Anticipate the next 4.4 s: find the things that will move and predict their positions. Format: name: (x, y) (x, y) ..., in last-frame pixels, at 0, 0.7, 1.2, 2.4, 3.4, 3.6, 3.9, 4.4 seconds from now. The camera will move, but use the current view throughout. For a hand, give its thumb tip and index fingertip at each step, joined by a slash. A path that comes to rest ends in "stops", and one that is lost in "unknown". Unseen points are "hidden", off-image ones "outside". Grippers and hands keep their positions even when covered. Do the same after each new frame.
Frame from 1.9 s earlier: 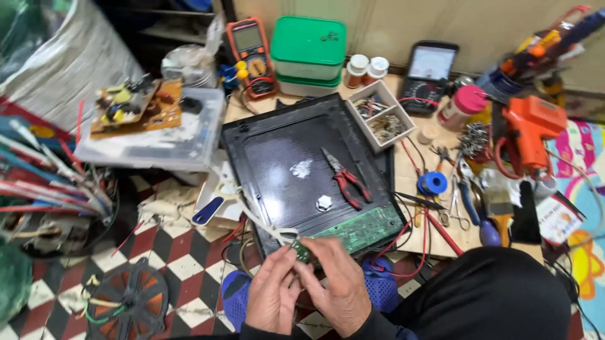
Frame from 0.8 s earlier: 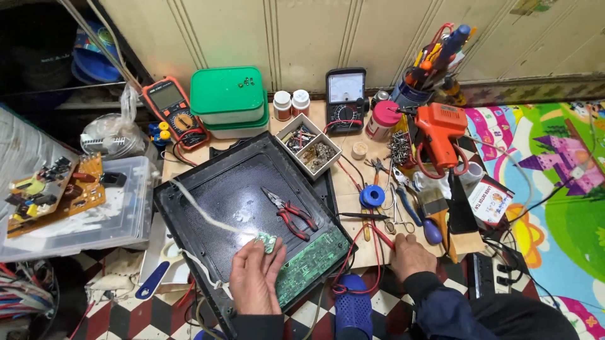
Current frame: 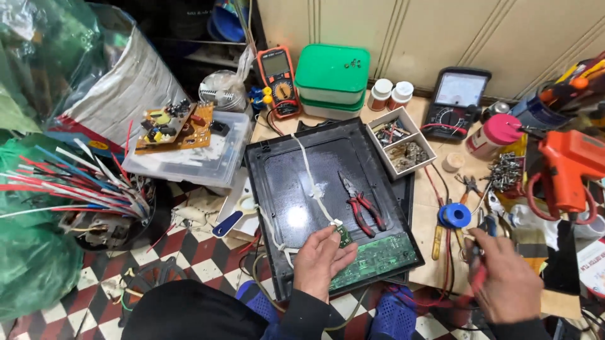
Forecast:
small green circuit board with white ribbon cable: (342, 235) (341, 243) (324, 242) (328, 245) stops
red multimeter probe: (477, 280) (373, 289) (353, 292) stops
black multimeter probe: (475, 257) (358, 284) (343, 289) stops
left hand: (333, 240)/(336, 230) (338, 257)/(337, 237) (315, 255)/(319, 235) stops
right hand: (478, 260)/(478, 230) (349, 305)/(351, 276) (334, 311)/(335, 281) (334, 312)/(334, 282) (334, 311)/(332, 282) (336, 312)/(335, 283) stops

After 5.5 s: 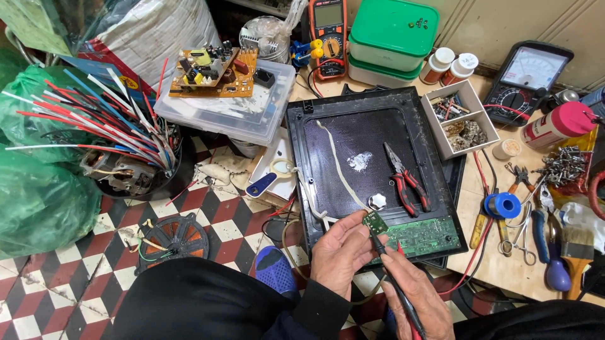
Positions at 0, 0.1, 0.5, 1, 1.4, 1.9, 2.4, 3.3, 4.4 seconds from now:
red multimeter probe: (404, 277) (404, 277) (403, 277) (403, 278) (402, 280) (416, 281) (410, 258) (403, 281) (404, 283)
black multimeter probe: (389, 271) (389, 271) (389, 269) (387, 268) (386, 269) (409, 255) (407, 237) (389, 268) (388, 271)
left hand: (364, 233)/(364, 215) (365, 233)/(364, 215) (362, 233)/(356, 220) (363, 232)/(363, 216) (360, 233)/(357, 216) (373, 241)/(366, 222) (370, 237)/(365, 214) (361, 236)/(357, 226) (364, 237)/(361, 216)
right hand: (383, 289)/(383, 260) (383, 289)/(383, 260) (382, 289)/(382, 260) (382, 289)/(383, 260) (378, 288)/(379, 259) (394, 260)/(401, 231) (402, 238)/(396, 218) (379, 281)/(383, 253) (379, 284)/(380, 256)

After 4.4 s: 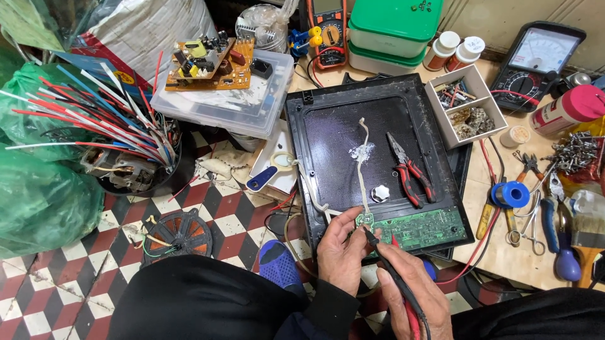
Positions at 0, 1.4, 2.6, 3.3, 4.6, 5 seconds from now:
small green circuit board with white ribbon cable: (365, 221) (361, 212) (388, 224) (393, 224) (394, 229) (395, 229)
red multimeter probe: (405, 279) (550, 216) (454, 250) (453, 258) stops
black multimeter probe: (389, 266) (352, 251) (368, 265) (374, 266) (345, 265) (340, 260)
left hand: (364, 232)/(361, 210) (361, 225)/(351, 213) (384, 237)/(376, 224) (389, 239)/(381, 225) (375, 237)/(387, 221) (368, 236)/(373, 212)
right hand: (379, 280)/(380, 252) (559, 232)/(543, 216) (418, 233)/(414, 221) (412, 239)/(412, 234) (409, 238)/(412, 234) (414, 239)/(417, 236)

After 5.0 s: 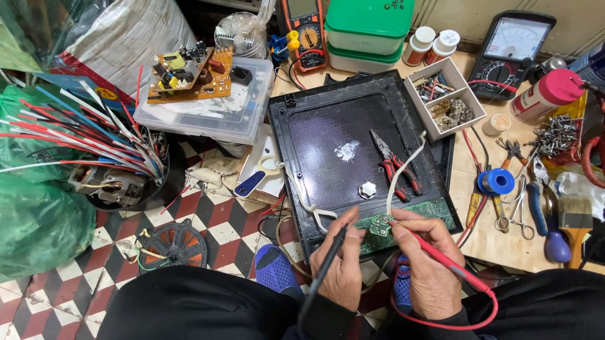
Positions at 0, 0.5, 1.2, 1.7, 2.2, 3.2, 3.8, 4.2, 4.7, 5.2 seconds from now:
small green circuit board with white ribbon cable: (381, 226) (386, 224) (385, 221) (394, 218) (400, 217) (389, 222) (386, 223) (384, 224) (375, 224) (367, 225)
red multimeter probe: (436, 254) (445, 254) (444, 251) (453, 252) (458, 251) (450, 251) (445, 252) (442, 252) (430, 250) (423, 247)
black multimeter probe: (328, 261) (310, 237) (287, 206) (356, 215) (350, 204) (323, 220) (319, 228) stops
left hand: (353, 235)/(357, 211) (376, 305)/(366, 277) (276, 234)/(255, 196) (334, 221)/(342, 201) (371, 207)/(369, 205) (313, 206)/(333, 199) (348, 218)/(354, 212) (358, 222)/(361, 215) (353, 224)/(354, 214) (352, 225)/(353, 217)
right hand: (399, 234)/(403, 231) (409, 233)/(410, 231) (408, 229)/(408, 228) (417, 226)/(416, 224) (425, 224)/(423, 222) (415, 229)/(413, 227) (410, 231)/(409, 229) (405, 234)/(406, 230) (394, 234)/(396, 229) (386, 230)/(384, 224)

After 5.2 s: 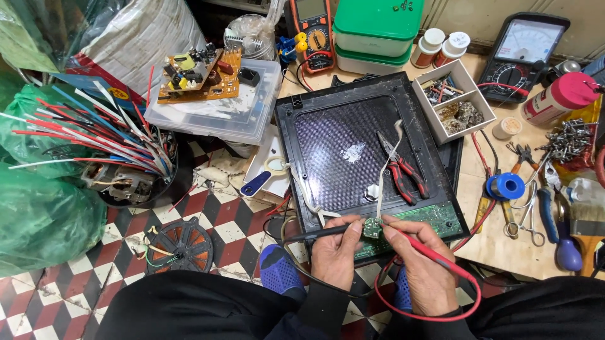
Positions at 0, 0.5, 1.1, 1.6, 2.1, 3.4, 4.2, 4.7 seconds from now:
red multimeter probe: (428, 252) (419, 252) (421, 254) (419, 255) stops

